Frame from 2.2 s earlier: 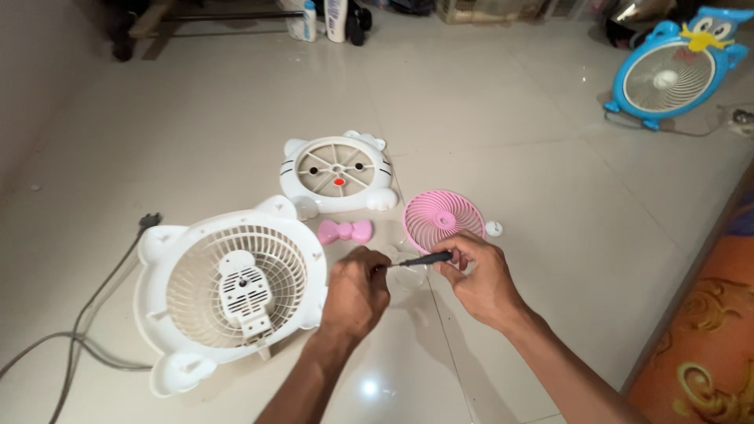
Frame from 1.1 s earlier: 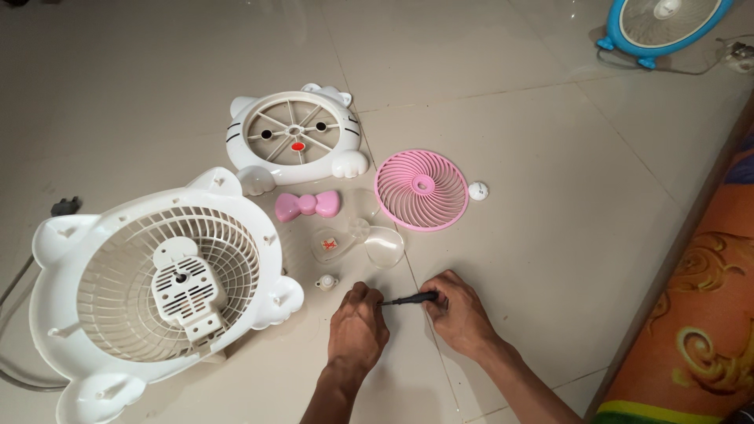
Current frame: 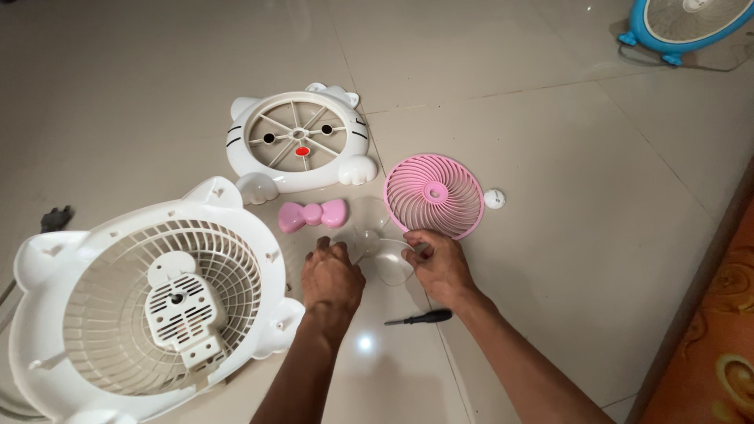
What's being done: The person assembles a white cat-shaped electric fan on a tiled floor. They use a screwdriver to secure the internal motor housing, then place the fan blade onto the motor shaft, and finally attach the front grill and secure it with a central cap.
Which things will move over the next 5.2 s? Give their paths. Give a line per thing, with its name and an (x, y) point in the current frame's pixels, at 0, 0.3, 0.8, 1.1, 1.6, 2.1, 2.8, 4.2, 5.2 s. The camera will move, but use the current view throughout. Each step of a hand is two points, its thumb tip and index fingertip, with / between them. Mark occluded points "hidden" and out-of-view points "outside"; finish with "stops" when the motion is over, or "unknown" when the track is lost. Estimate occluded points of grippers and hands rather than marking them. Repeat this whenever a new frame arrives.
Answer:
translucent three-blade fan propeller: (369, 237) (367, 234) (340, 186) (112, 178) outside outside (42, 347) (70, 337) (108, 309)
left hand: (352, 266)/(340, 254) (349, 267)/(347, 263) (322, 232)/(312, 211) (106, 253)/(92, 210) outside outside (22, 403)/(32, 374) (50, 399)/(58, 360) (124, 309)/(112, 305)
right hand: (403, 252)/(405, 238) (405, 252)/(403, 251) (410, 202)/(404, 203) (300, 181)/(286, 187) (48, 266)/(33, 269) (129, 305)/(125, 307) (168, 319)/(167, 320) (95, 320)/(140, 312) (113, 307)/(136, 306)

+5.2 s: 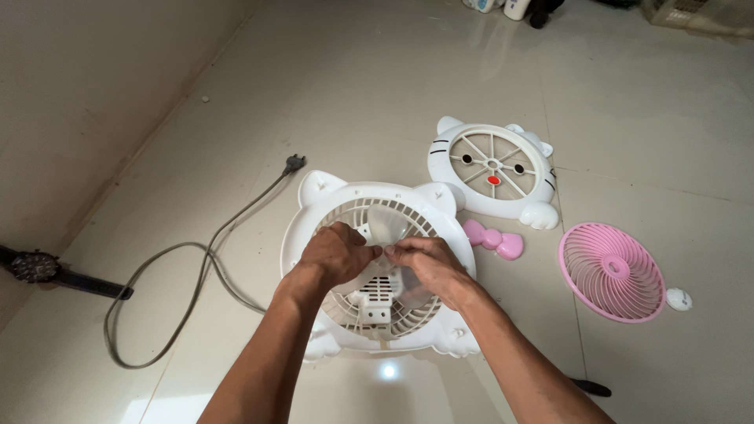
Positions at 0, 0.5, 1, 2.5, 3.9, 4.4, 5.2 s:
translucent three-blade fan propeller: (383, 250) (382, 253) (380, 255) (381, 258) (387, 276) stops
left hand: (376, 254)/(357, 247) (378, 254)/(360, 267) (374, 254)/(360, 269) (374, 259)/(360, 265) (385, 253)/(379, 214) (525, 253)/(531, 198) (715, 282)/(717, 246)
right hand: (389, 250)/(386, 255) (392, 255)/(392, 253) (390, 256)/(390, 261) (392, 262)/(394, 266) (481, 244)/(480, 211) (660, 250)/(656, 209) outside

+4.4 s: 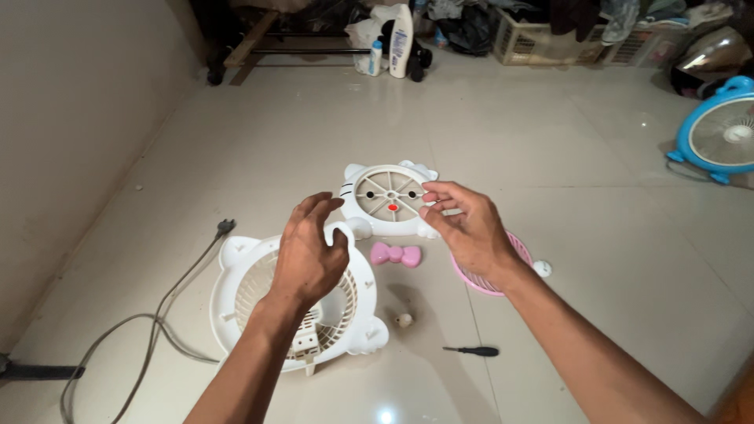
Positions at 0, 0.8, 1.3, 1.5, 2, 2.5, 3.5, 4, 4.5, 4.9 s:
white cat-face front cover: (391, 196) (391, 196) (391, 196) (391, 196) (391, 196) (401, 197) (408, 193) (428, 164) (377, 124) (327, 111)
left hand: (338, 233)/(339, 198) (494, 232)/(493, 209) (480, 255)/(477, 231) (461, 253)/(457, 225) (399, 230)/(396, 202) (387, 232)/(381, 212) (378, 214)/(378, 200) (354, 194)/(352, 172) (303, 189)/(286, 136) (228, 218)/(192, 152)
right hand: (424, 214)/(422, 189) (578, 220)/(577, 209) (562, 246)/(561, 239) (542, 242)/(540, 235) (470, 221)/(474, 209) (435, 233)/(443, 208) (431, 222)/(443, 206) (447, 201)/(463, 184) (414, 188)/(435, 162) (360, 207)/(382, 167)

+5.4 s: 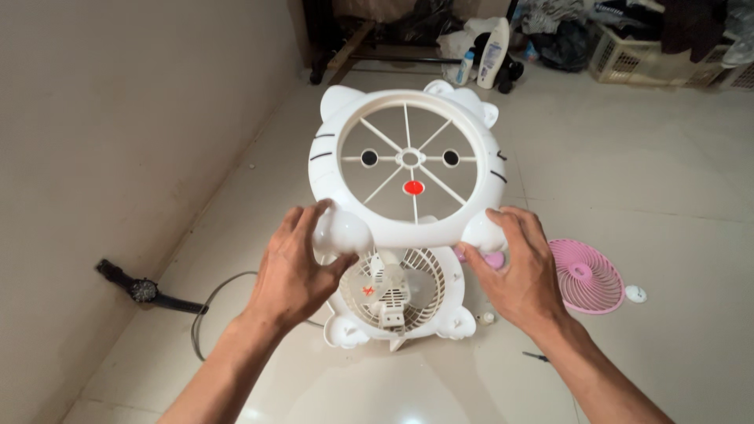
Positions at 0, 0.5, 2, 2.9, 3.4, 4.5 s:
white cat-face front cover: (410, 159) (407, 246) (409, 258) (412, 261) stops
left hand: (354, 258)/(328, 200) (364, 328)/(343, 283) (366, 332)/(352, 293) (355, 292)/(335, 280) (382, 235)/(365, 209) (410, 232)/(405, 213)
right hand: (468, 251)/(493, 212) (455, 318)/(471, 286) (464, 316)/(472, 296) (472, 295)/(478, 283) (458, 251)/(467, 224) (531, 247)/(529, 239)

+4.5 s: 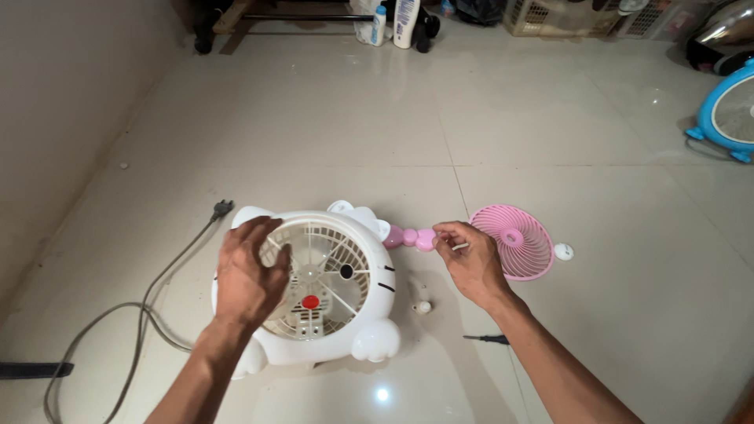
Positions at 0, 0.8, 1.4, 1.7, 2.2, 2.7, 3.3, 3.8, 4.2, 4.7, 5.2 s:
small white hub knob: (422, 307) (431, 310) (428, 276) (386, 243) (303, 247) (307, 262) (307, 263) (308, 265) (306, 266) (310, 266) (311, 271)
left hand: (284, 250)/(277, 225) (398, 310)/(402, 302) (390, 286)/(394, 275) (332, 261)/(340, 250) (231, 279)/(246, 264) (228, 280)/(245, 267) (227, 283)/(244, 269) (229, 284)/(246, 272) (230, 285)/(247, 272) (230, 286)/(247, 274) (267, 283)/(267, 261)
right hand: (437, 242)/(436, 232) (431, 325)/(430, 307) (429, 286)/(427, 275) (385, 253)/(380, 239) (304, 259)/(303, 244) (305, 272)/(304, 258) (304, 273)/(302, 261) (302, 276)/(302, 261) (300, 277)/(303, 260) (303, 279)/(306, 263) (355, 262)/(354, 238)

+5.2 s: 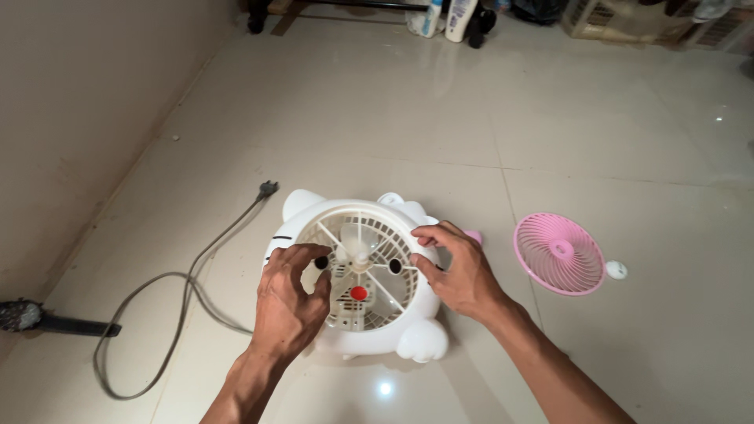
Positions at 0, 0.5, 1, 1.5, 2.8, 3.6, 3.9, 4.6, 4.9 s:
black-handled screwdriver: (536, 353) (536, 353) (559, 358) (569, 350) (357, 248) (353, 247) stops
left hand: (326, 275)/(327, 252) (420, 313)/(423, 291) (526, 359)/(527, 355) (529, 341)/(534, 336) (325, 292)/(326, 262) (332, 294)/(327, 264) (331, 306)/(340, 264) stops
right hand: (414, 262)/(414, 236) (535, 308)/(532, 297) (570, 372)/(565, 355) (583, 362)/(578, 348) (365, 258)/(359, 238) (361, 254)/(356, 236) stops

